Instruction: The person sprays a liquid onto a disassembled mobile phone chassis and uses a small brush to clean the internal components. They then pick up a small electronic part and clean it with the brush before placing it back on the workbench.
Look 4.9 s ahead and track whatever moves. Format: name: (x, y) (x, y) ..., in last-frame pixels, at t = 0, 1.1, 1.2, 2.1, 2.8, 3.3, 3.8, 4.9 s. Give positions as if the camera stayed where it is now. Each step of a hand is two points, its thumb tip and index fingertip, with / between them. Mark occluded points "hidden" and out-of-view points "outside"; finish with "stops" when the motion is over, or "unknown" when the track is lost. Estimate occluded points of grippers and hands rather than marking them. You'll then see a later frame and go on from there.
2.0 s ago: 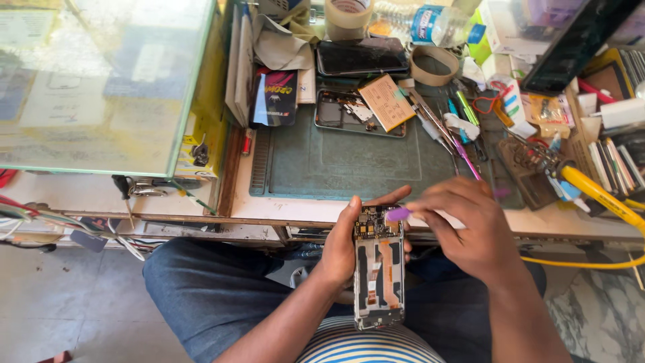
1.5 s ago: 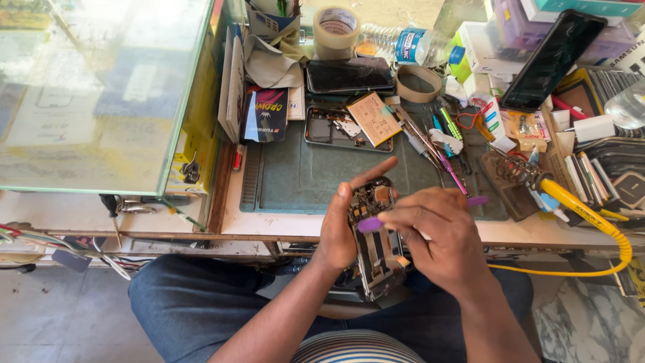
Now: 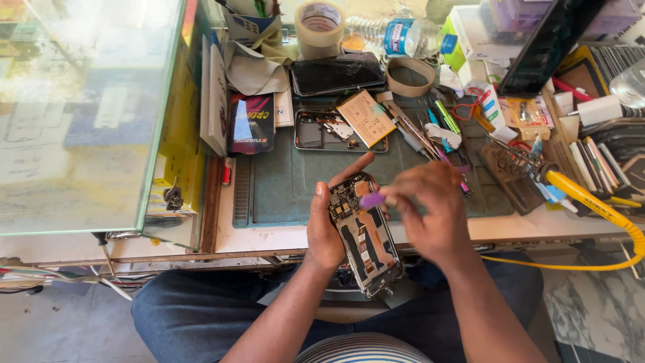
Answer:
purple toothbrush: (375, 200) (363, 210) (378, 201) (365, 208) (359, 212) (357, 214) (364, 204) (367, 203)
right hand: (382, 199)/(381, 194) (377, 211)/(376, 205) (385, 198)/(386, 194) (381, 209)/(376, 203) (378, 210)/(376, 206) (376, 211)/(372, 208) (379, 205)/(376, 201) (382, 190)/(380, 186)

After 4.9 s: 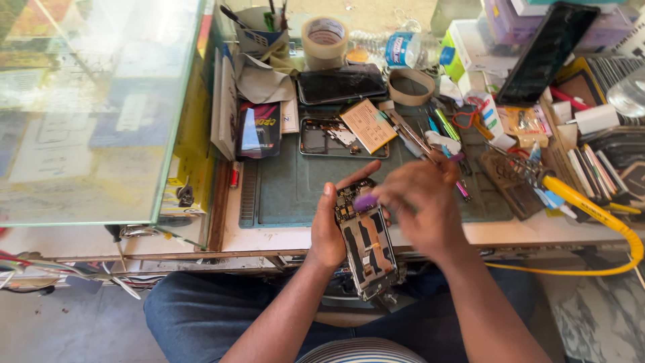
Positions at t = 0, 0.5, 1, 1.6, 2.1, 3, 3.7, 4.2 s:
purple toothbrush: (367, 201) (365, 200) (360, 209) (368, 198) (371, 200) (359, 222) (358, 224) (439, 191)
left hand: (328, 180)/(376, 165) (332, 178)/(380, 166) (332, 177)/(380, 165) (333, 179)/(379, 166) (333, 182)/(380, 170) (332, 181)/(379, 168) (328, 184)/(375, 170) (303, 178)/(356, 159)
right hand: (381, 189)/(379, 185) (382, 189)/(378, 185) (379, 195)/(377, 191) (382, 197)/(379, 197) (380, 203)/(376, 198) (376, 215)/(373, 212) (377, 216)/(374, 212) (447, 193)/(452, 187)

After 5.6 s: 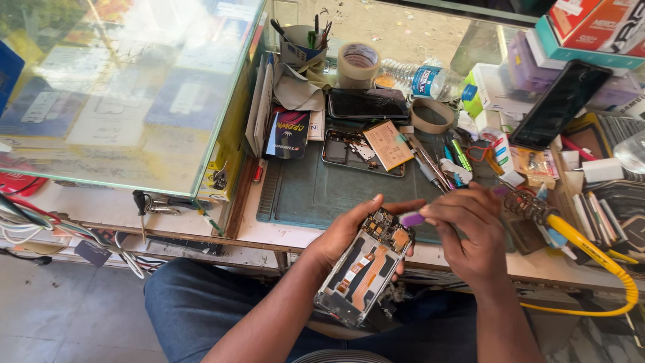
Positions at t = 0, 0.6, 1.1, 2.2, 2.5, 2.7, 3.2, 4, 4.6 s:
purple toothbrush: (414, 219) (394, 233) (408, 220) (434, 204) (400, 233) (394, 240) (388, 236) (396, 221) (384, 221)
left hand: (380, 193)/(419, 204) (387, 203)/(418, 221) (387, 204)/(414, 231) (385, 200)/(425, 226) (383, 201)/(413, 229) (383, 202)/(413, 228) (382, 200)/(407, 232) (383, 201)/(410, 241) (382, 197)/(410, 240)
right hand: (432, 216)/(428, 211) (420, 223)/(406, 226) (424, 219)/(410, 222) (445, 198)/(443, 196) (423, 220)/(414, 225) (422, 223)/(409, 226) (419, 222)/(403, 224) (411, 219)/(404, 219) (406, 220)/(394, 217)

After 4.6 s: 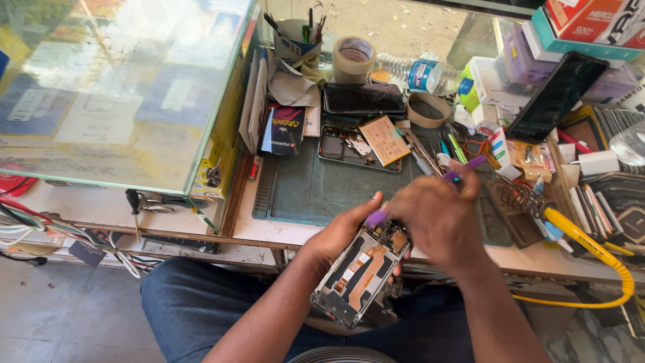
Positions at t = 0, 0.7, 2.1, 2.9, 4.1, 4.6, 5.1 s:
purple toothbrush: (379, 217) (379, 220) (379, 220) (390, 204) (381, 220) (419, 213) (418, 225)
left hand: (377, 193)/(406, 235) (379, 194)/(406, 235) (380, 192)/(406, 232) (375, 191)/(407, 226) (381, 192)/(407, 232) (381, 189)/(411, 222) (380, 188)/(421, 211)
right hand: (401, 216)/(389, 212) (403, 213)/(390, 213) (406, 206)/(392, 210) (408, 200)/(395, 202) (409, 203)/(397, 202) (433, 209)/(431, 209) (431, 218)/(420, 225)

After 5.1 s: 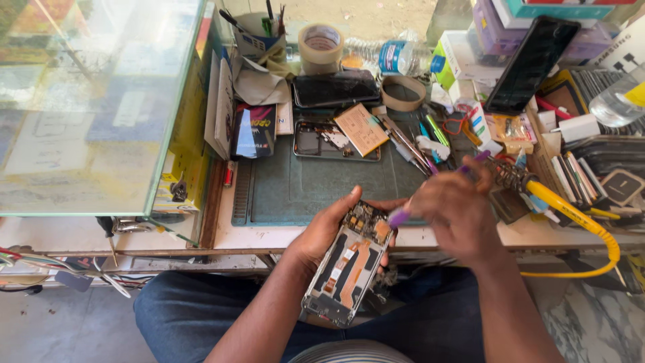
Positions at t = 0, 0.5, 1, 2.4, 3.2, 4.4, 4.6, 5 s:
disassembled phone chassis: (349, 264) (348, 266) (351, 263) (349, 262) (350, 259) (357, 223) (344, 208) (362, 189)
purple toothbrush: (401, 217) (395, 231) (392, 224) (386, 208) (463, 156) (456, 162) stops
left hand: (359, 182)/(405, 201) (360, 185)/(404, 203) (362, 186)/(400, 211) (356, 182)/(393, 206) (354, 181)/(403, 197) (299, 181)/(339, 156) (280, 188)/(308, 152) (318, 180)/(311, 162)
right hand: (414, 208)/(402, 216) (416, 217)/(405, 220) (413, 206)/(405, 209) (405, 193)/(400, 195) (485, 135)/(492, 117) (380, 258)/(402, 187) (355, 264)/(380, 183) (387, 225)/(389, 157)

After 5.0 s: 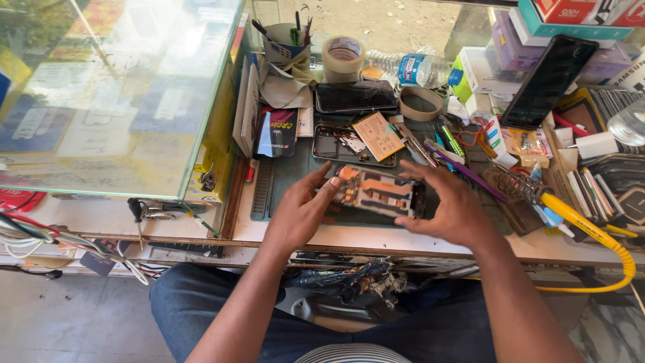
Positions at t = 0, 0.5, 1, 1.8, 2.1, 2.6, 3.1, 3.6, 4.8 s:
small electronic part: hidden hidden hidden hidden hidden hidden (361, 116) (370, 112) (375, 102)
left hand: (335, 178)/(329, 162) (330, 176)/(326, 164) (348, 106)/(341, 102) (346, 120)/(343, 115) (347, 125)/(344, 121) (346, 127)/(345, 124) (354, 118)/(356, 115) (365, 113)/(363, 103) (369, 109)/(371, 105)
right hand: (400, 225)/(404, 160) (399, 221)/(396, 169) (377, 144)/(376, 138) (366, 152)/(361, 148) (365, 151)/(364, 147) (364, 150)/(362, 146) (372, 116)/(367, 118) (379, 106)/(374, 107) (387, 101)/(385, 97)

